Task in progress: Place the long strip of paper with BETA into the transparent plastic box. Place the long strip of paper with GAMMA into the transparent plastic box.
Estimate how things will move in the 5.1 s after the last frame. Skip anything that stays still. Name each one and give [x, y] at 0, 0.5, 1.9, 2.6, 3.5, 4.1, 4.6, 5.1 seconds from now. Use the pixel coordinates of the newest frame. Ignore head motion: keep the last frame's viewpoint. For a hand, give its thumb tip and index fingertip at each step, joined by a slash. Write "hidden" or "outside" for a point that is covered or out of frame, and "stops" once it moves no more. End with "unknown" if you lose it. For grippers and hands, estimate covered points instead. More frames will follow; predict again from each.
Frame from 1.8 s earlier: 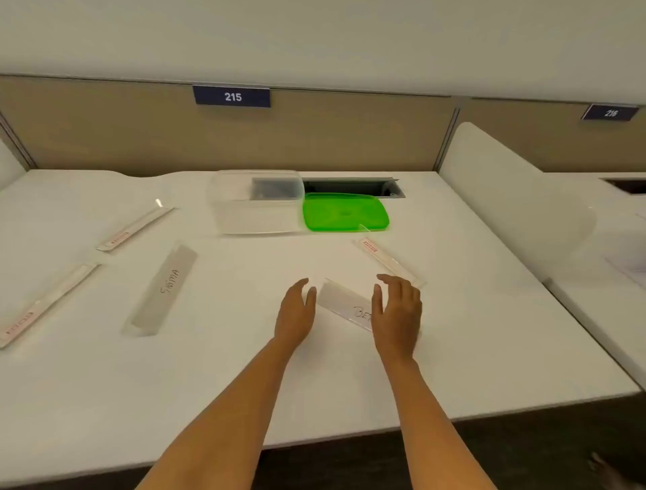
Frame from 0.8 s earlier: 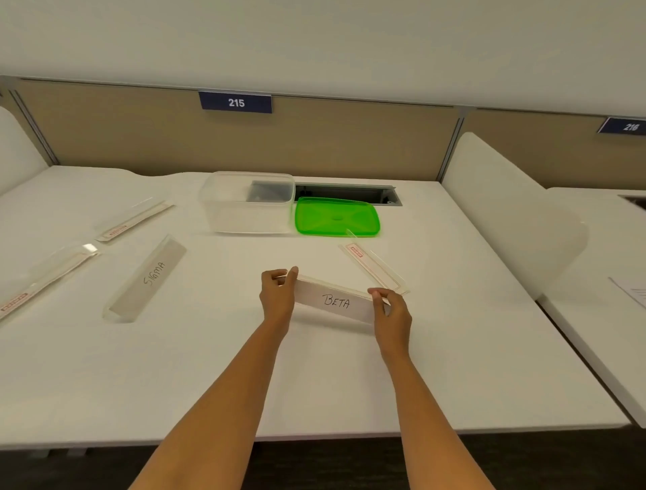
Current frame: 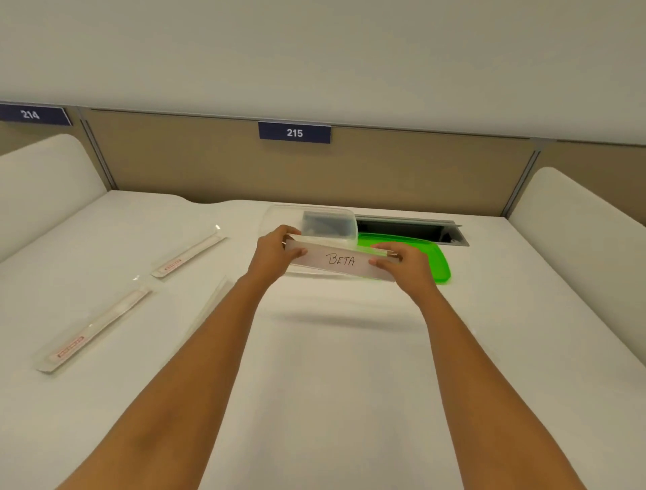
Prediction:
paper strip labeled BETA: [339, 260] [312, 214] [310, 234] [310, 243] stops
left hand: [304, 249]/[298, 234] [280, 209]/[275, 198] [286, 225]/[275, 220] [286, 234]/[275, 226] [284, 222]/[273, 234] [309, 248]/[304, 237] [406, 306]/[401, 293] [426, 318]/[415, 303]
right hand: [370, 259]/[372, 246] [337, 212]/[339, 203] [332, 228]/[332, 221] [329, 235]/[331, 228] [342, 233]/[348, 226] [381, 262]/[384, 248] [457, 320]/[473, 303] [467, 327]/[462, 322]

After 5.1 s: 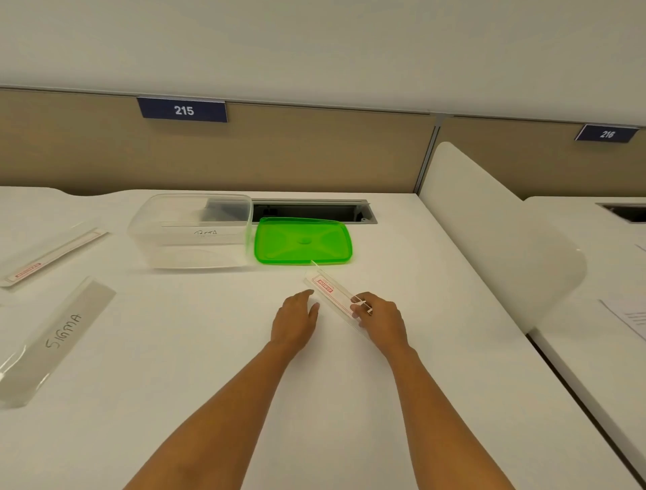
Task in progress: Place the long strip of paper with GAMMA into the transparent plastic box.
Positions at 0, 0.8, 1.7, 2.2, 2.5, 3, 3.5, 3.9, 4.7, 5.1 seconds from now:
paper strip labeled GAMA: [345, 300] [323, 283] [243, 217] [185, 195] [172, 191] [193, 211] [197, 230] [198, 244] [195, 249] [195, 249]
left hand: [317, 301]/[310, 286] [286, 237]/[283, 253] [164, 192]/[178, 210] [119, 177]/[127, 182] [117, 175]/[121, 182] [157, 203]/[147, 204] [163, 225]/[158, 220] [165, 241]/[162, 232] [175, 229]/[171, 226] [156, 228]/[159, 224]
right hand: [356, 306]/[354, 301] [345, 270]/[336, 270] [291, 209]/[286, 206] [235, 188]/[230, 190] [219, 187]/[222, 187] [231, 207]/[239, 205] [234, 226]/[238, 216] [237, 237]/[239, 229] [233, 225]/[236, 228] [220, 221]/[229, 228]

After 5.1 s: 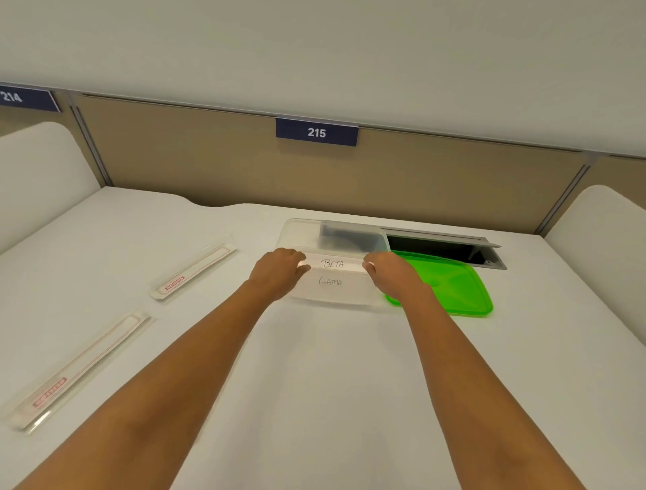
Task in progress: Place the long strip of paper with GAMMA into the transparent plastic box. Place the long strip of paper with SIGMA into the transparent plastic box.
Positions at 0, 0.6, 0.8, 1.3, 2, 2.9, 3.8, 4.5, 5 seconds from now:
paper strip labeled SIGMA: [223, 361] [223, 361] [223, 361] [222, 352] [234, 281] [330, 232] [337, 246] [332, 261] [333, 260]
left hand: [307, 262]/[303, 255] [217, 328]/[211, 313] [214, 350]/[198, 336] [212, 352]/[204, 337] [228, 267]/[229, 259] [294, 231]/[298, 213] [307, 241]/[310, 226] [308, 257]/[309, 244] [311, 255]/[314, 239]
right hand: [369, 261]/[371, 267] [290, 304]/[286, 286] [255, 320]/[257, 295] [243, 324]/[247, 293] [274, 276]/[283, 257] [360, 233]/[365, 221] [362, 247]/[366, 235] [360, 258]/[360, 248] [362, 258]/[362, 247]

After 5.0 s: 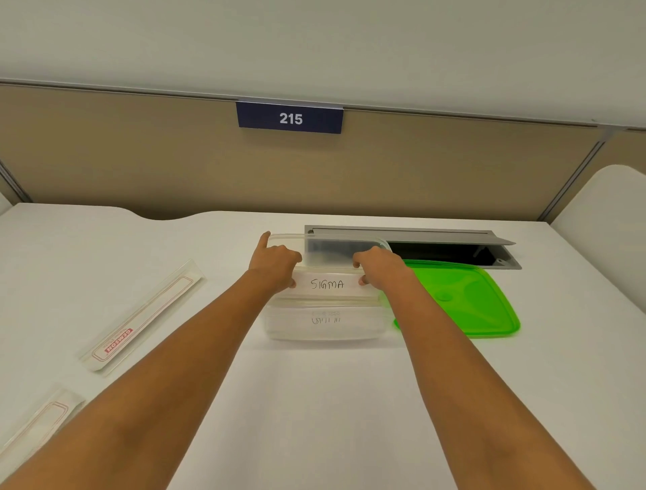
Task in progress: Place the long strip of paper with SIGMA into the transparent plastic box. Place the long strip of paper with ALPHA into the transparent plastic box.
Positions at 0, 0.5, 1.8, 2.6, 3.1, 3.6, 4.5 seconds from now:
paper strip labeled ALPHA: [142, 319] [142, 319] [151, 305] [149, 244] [214, 244] [314, 252] [336, 283]
left hand: [298, 278]/[300, 256] [298, 255]/[299, 243] [114, 324]/[113, 324] [94, 218]/[91, 221] [151, 206]/[157, 214] [279, 256]/[272, 227] [305, 284]/[305, 256]
right hand: [362, 277]/[360, 261] [366, 256]/[356, 246] [190, 279]/[196, 262] [194, 217]/[196, 207] [264, 227]/[260, 212] [357, 238]/[353, 227] [376, 272]/[371, 266]

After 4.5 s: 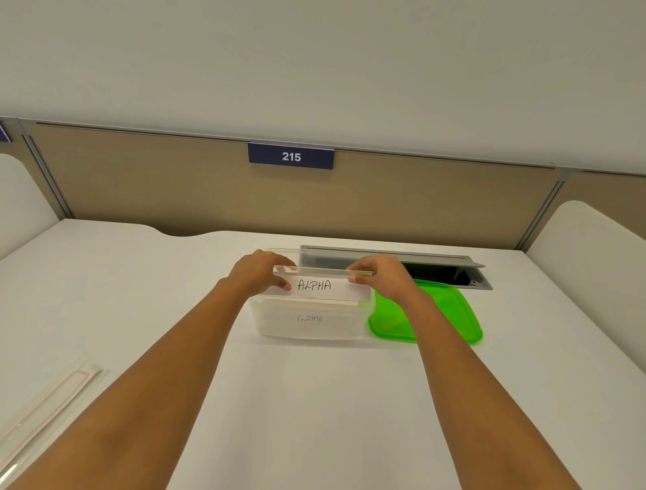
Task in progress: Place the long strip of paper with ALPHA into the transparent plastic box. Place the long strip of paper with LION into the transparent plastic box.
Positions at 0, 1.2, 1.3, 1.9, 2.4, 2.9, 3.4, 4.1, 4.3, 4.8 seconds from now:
paper strip labeled ALPHA: [316, 286] [310, 318] stops
paper strip labeled LION: [42, 419] [42, 419] [42, 419] [42, 419] [42, 419] [42, 419] [65, 410] [92, 359] [121, 319] [221, 290]
left hand: [291, 286]/[293, 264] [278, 302]/[288, 296] [274, 301]/[286, 300] [286, 292]/[288, 290] [269, 320]/[269, 299] [86, 376]/[95, 348] outside outside [9, 330]/[15, 339] [144, 272]/[140, 279]
right hand: [350, 279]/[347, 274] [350, 306]/[342, 304] [350, 307]/[344, 304] [347, 300]/[340, 292] [326, 305]/[324, 293] [171, 368]/[179, 343] [66, 397]/[94, 357] [107, 339]/[114, 317] [138, 308]/[142, 286] [247, 288]/[245, 272]

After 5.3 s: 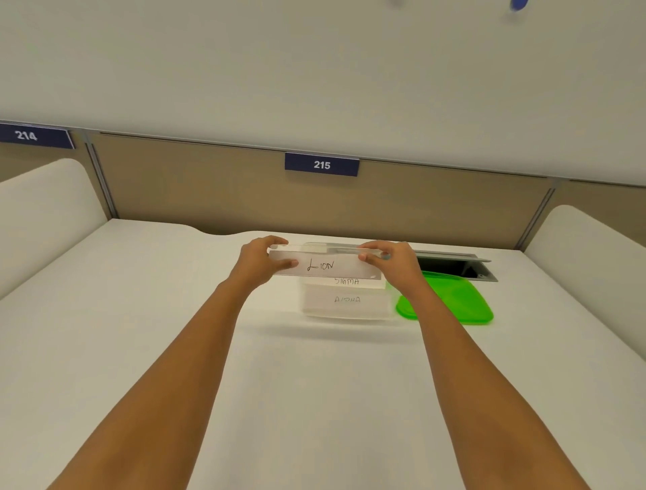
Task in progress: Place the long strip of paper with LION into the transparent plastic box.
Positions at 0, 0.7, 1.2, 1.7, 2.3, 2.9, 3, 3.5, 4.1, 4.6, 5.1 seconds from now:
paper strip labeled ALPHA: [347, 300] [347, 300] [347, 300] [347, 300] [347, 300] [347, 300] [347, 300] [347, 300] [347, 300] [349, 301] [353, 316]
paper strip labeled LION: [324, 265] [352, 257] [349, 263] [347, 276] [345, 280] [344, 280] [344, 279] [344, 278] [344, 278] [346, 277] [349, 286]
left hand: [296, 259]/[286, 243] [321, 253]/[318, 238] [317, 258]/[317, 244] [317, 267]/[319, 258] [312, 267]/[316, 261] [310, 266]/[313, 266] [309, 267]/[313, 266] [319, 256]/[317, 249] [301, 246]/[301, 252] [303, 254]/[311, 252] [302, 258]/[312, 256]
right hand: [360, 253]/[359, 248] [387, 248]/[386, 244] [381, 253]/[381, 250] [375, 262]/[375, 259] [371, 267]/[372, 264] [371, 268]/[371, 264] [372, 268]/[371, 263] [378, 255]/[375, 242] [403, 254]/[386, 260] [394, 257]/[380, 258] [407, 266]/[395, 266]

